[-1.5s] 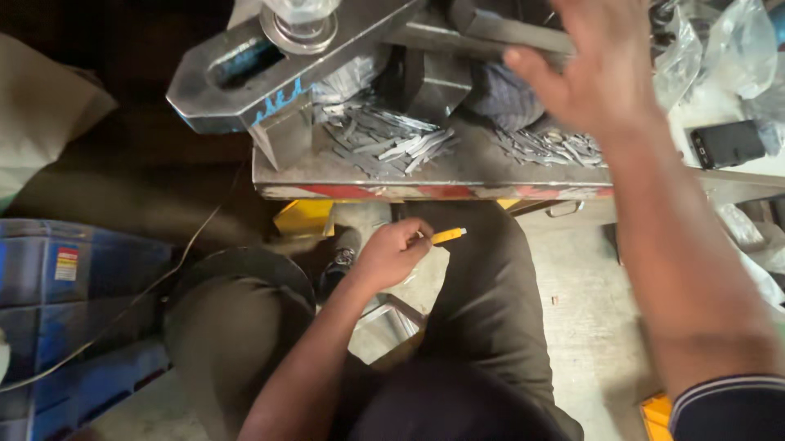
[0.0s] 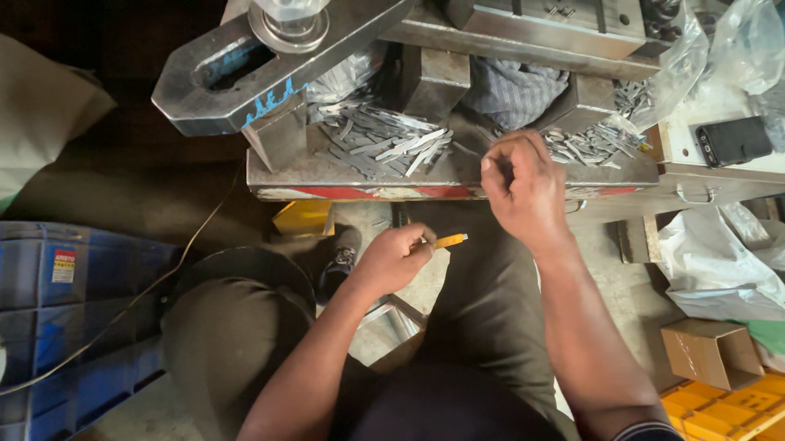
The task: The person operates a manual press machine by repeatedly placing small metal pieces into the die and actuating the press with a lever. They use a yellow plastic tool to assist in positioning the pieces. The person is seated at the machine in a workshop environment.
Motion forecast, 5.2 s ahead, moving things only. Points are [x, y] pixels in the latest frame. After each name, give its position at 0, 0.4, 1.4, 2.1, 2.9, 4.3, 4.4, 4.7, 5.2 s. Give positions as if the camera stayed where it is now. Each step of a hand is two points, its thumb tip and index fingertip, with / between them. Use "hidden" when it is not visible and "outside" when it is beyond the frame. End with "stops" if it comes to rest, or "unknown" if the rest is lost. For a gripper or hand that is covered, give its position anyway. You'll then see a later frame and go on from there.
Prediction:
yellow plastic tool: [449, 241] [449, 240] [442, 238] [444, 237] [458, 235] [421, 271] [419, 274] [480, 265] [482, 222]
left hand: [432, 251]/[432, 246] [435, 245]/[435, 241] [428, 245]/[430, 236] [429, 244]/[430, 237] [440, 244]/[441, 239] [434, 256]/[425, 244] [433, 260]/[425, 247] [465, 270]/[459, 264] [451, 230]/[453, 227]
right hand: [491, 162]/[501, 158] [533, 142]/[534, 135] [483, 20]/outside [504, 43]/outside [476, 49]/outside [502, 215]/[502, 203] [502, 216]/[503, 202] [501, 193]/[505, 189] [501, 175]/[506, 180]

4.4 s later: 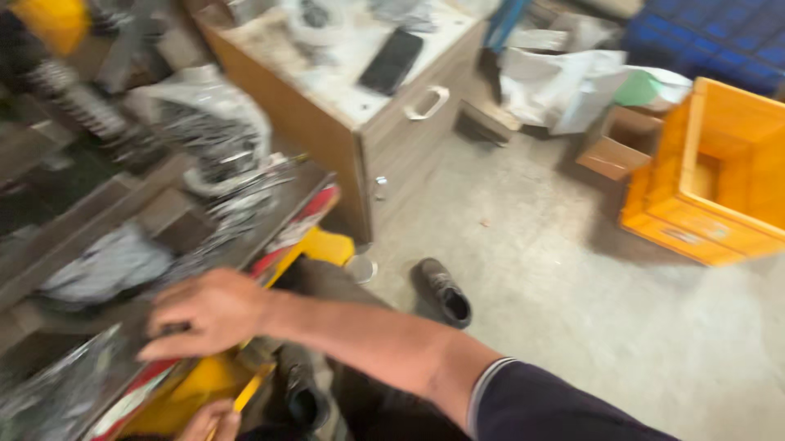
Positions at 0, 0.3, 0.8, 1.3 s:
yellow plastic tool: [249, 391] [233, 370] [174, 361] [155, 380]
left hand: [247, 372]/[240, 365] [220, 390]/[221, 384] [162, 388]/[164, 383] [145, 410]/[144, 404]
right hand: [154, 361]/[166, 338] [166, 329]/[178, 316] [147, 322]/[166, 313] [135, 326]/[154, 320]

